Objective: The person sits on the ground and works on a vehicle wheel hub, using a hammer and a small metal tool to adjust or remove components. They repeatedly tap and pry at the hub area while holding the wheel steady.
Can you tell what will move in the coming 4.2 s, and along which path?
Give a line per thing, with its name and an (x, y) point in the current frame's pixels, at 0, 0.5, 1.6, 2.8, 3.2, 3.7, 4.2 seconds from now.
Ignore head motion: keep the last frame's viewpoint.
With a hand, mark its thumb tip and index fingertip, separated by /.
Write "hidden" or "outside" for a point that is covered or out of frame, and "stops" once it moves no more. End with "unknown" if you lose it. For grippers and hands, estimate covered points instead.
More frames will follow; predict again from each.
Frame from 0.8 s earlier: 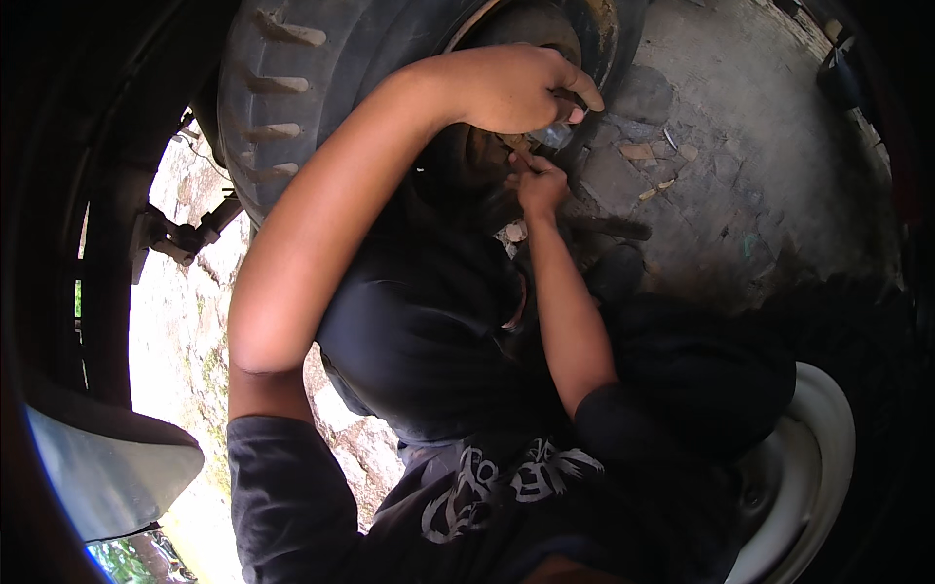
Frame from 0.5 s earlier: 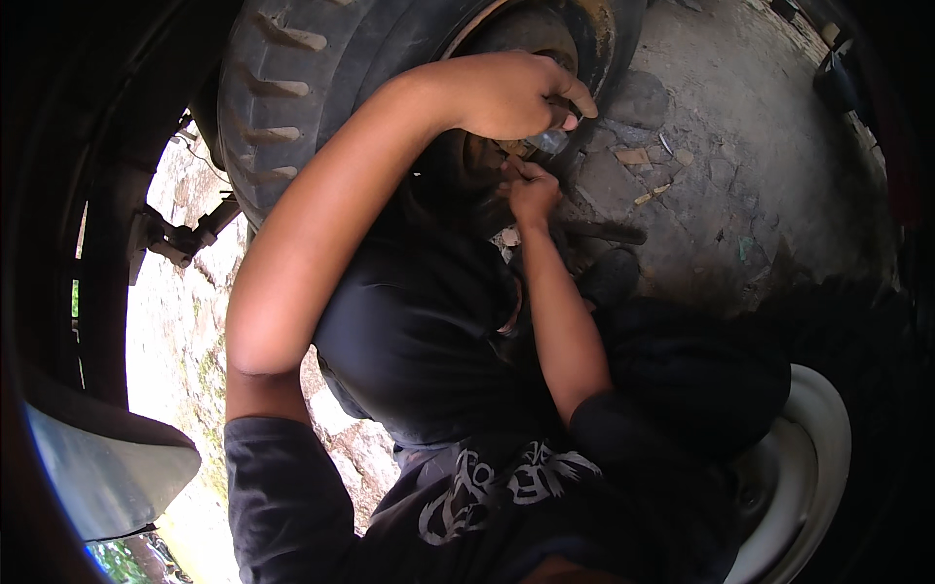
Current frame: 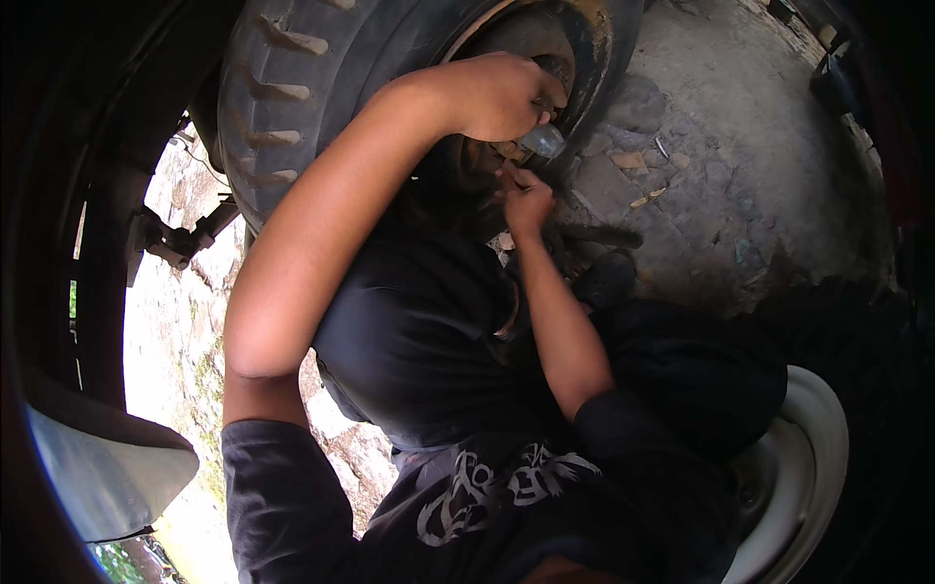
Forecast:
small metal lug nut: (501, 169) (498, 170) (494, 179) (508, 176) (489, 186) (496, 180) (469, 184)
right hand: (497, 172)/(503, 171) (498, 169)/(503, 167) (490, 174)/(493, 175) (499, 171)/(499, 176) (488, 182)/(490, 189) (485, 178)/(485, 182) (469, 183)/(469, 187)

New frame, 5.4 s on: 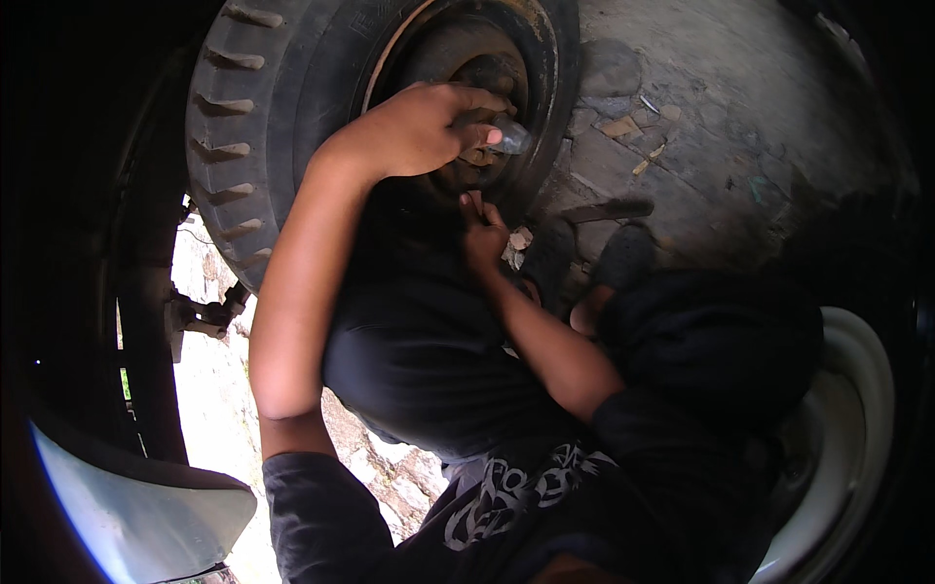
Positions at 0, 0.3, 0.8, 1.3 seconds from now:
small metal lug nut: (469, 197) (460, 193) (479, 192) (490, 189)

